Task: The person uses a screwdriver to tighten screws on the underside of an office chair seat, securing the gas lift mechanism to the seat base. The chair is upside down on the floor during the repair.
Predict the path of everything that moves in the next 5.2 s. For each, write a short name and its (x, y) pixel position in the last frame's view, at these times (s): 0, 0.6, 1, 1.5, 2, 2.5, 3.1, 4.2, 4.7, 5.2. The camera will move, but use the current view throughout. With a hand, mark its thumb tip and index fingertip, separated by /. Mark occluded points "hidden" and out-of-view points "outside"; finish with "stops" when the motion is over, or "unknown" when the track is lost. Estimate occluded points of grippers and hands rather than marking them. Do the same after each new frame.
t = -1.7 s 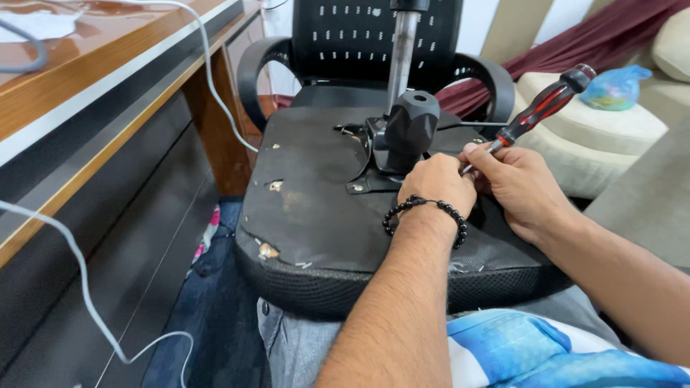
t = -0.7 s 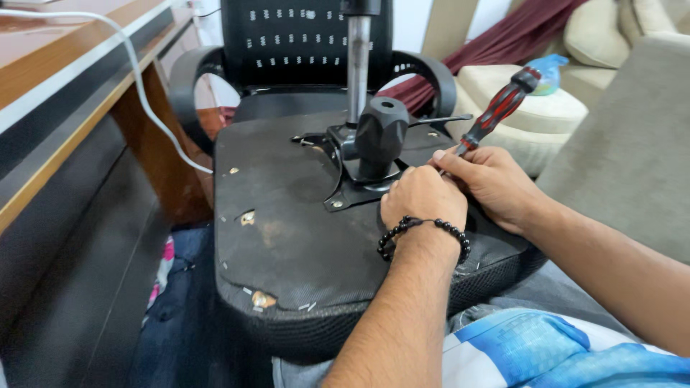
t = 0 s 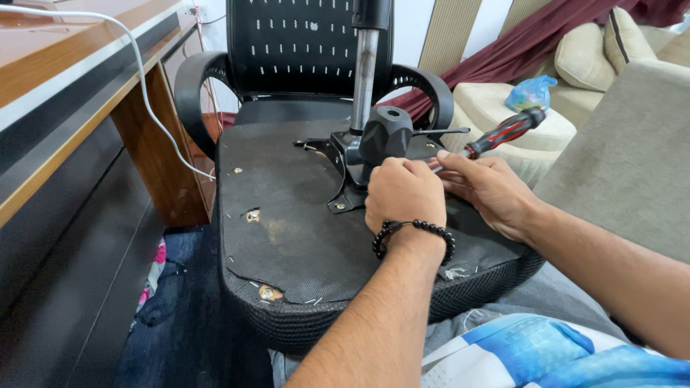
red and black screwdriver: (487, 142) (462, 140) (467, 143) (463, 152) (440, 154) (422, 147) (421, 159) (478, 127) (519, 127) (522, 124)
left hand: (411, 157)/(409, 169) (403, 128)/(351, 154) (410, 150)/(358, 156) (399, 151)/(369, 156) (398, 150)/(364, 160) (393, 150)/(371, 153) (418, 127)/(361, 158) (411, 130)/(361, 162) (408, 172)/(357, 162) (417, 156)/(346, 135)
right hand: (445, 153)/(425, 168) (423, 165)/(405, 170) (427, 165)/(407, 166) (421, 170)/(399, 160) (428, 177)/(399, 170) (429, 170)/(406, 163) (421, 177)/(420, 191) (485, 118)/(465, 140) (535, 98)/(506, 128) (565, 103)/(528, 115)

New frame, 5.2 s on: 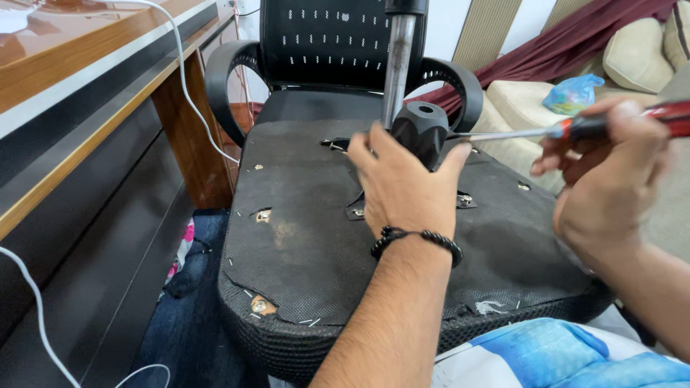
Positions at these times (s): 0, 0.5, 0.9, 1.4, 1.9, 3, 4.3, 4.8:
red and black screwdriver: (582, 127) (505, 33) (491, 21) (487, 23) (479, 30) (471, 17) (477, 10) (477, 20)
left hand: (456, 157)/(380, 131) (454, 92)/(438, 89) (447, 88)/(440, 88) (464, 72)/(444, 63) (459, 85)/(443, 80) (443, 85)/(433, 99) (447, 96)/(433, 96) (447, 96)/(434, 97)
right hand: (640, 105)/(590, 117) outside/(495, 37) outside/(483, 23) outside/(472, 6) outside/(481, 9) (435, 57)/(447, 69) (459, 58)/(424, 83) (464, 57)/(429, 83)

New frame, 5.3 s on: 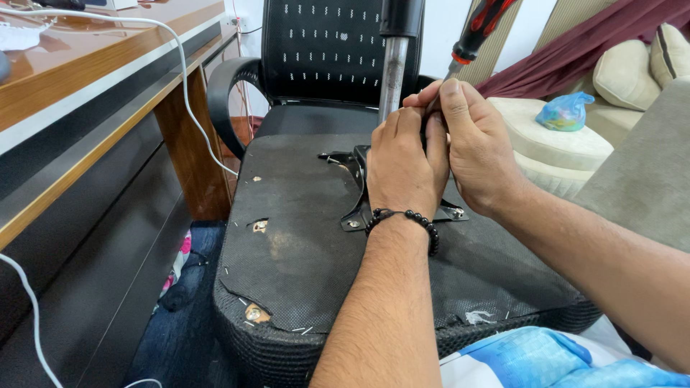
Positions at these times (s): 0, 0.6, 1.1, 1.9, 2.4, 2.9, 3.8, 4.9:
red and black screwdriver: (466, 48) (437, 37) (448, 38) (449, 41) (458, 43) (465, 43) (419, 54) (421, 49)
right hand: (453, 84)/(419, 107) (432, 73)/(412, 98) (436, 76)/(417, 85) (427, 84)/(434, 99) (434, 88)/(424, 89) (439, 92)/(410, 91) (419, 103)/(409, 106) (416, 104)/(396, 100)

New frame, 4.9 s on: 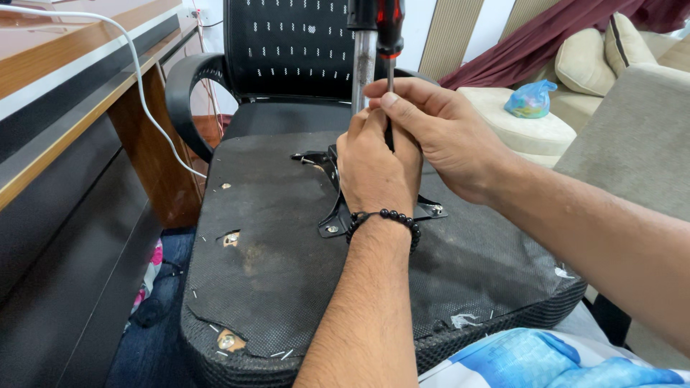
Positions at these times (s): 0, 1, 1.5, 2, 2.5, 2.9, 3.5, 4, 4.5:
red and black screwdriver: (389, 41) (394, 35) (418, 40) (411, 41) (436, 38) (429, 38) (426, 45) (405, 54) (426, 44)
right hand: (388, 100)/(367, 96) (395, 96)/(379, 104) (394, 98)/(392, 99) (404, 92)/(388, 99) (416, 87)/(392, 79) (409, 81)/(396, 95) (406, 93)/(391, 92) (402, 97)/(390, 97) (401, 91)/(406, 96)

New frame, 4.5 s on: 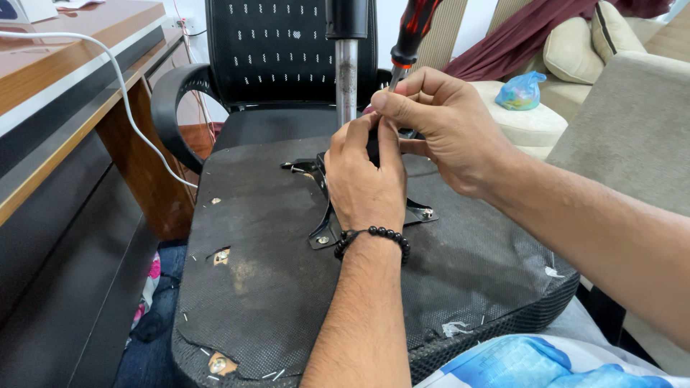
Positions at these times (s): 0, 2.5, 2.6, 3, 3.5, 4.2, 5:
red and black screwdriver: (405, 50) hidden (417, 40) (415, 43) (421, 47) (416, 52) (408, 51)

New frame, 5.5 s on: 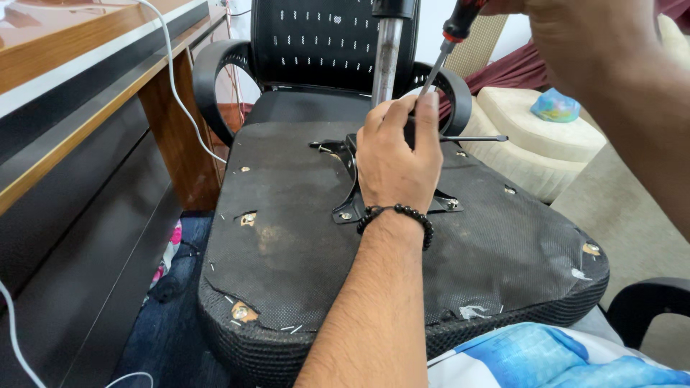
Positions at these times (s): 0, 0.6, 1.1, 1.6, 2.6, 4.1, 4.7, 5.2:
right hand: outside outside outside outside outside outside outside outside/(461, 6)

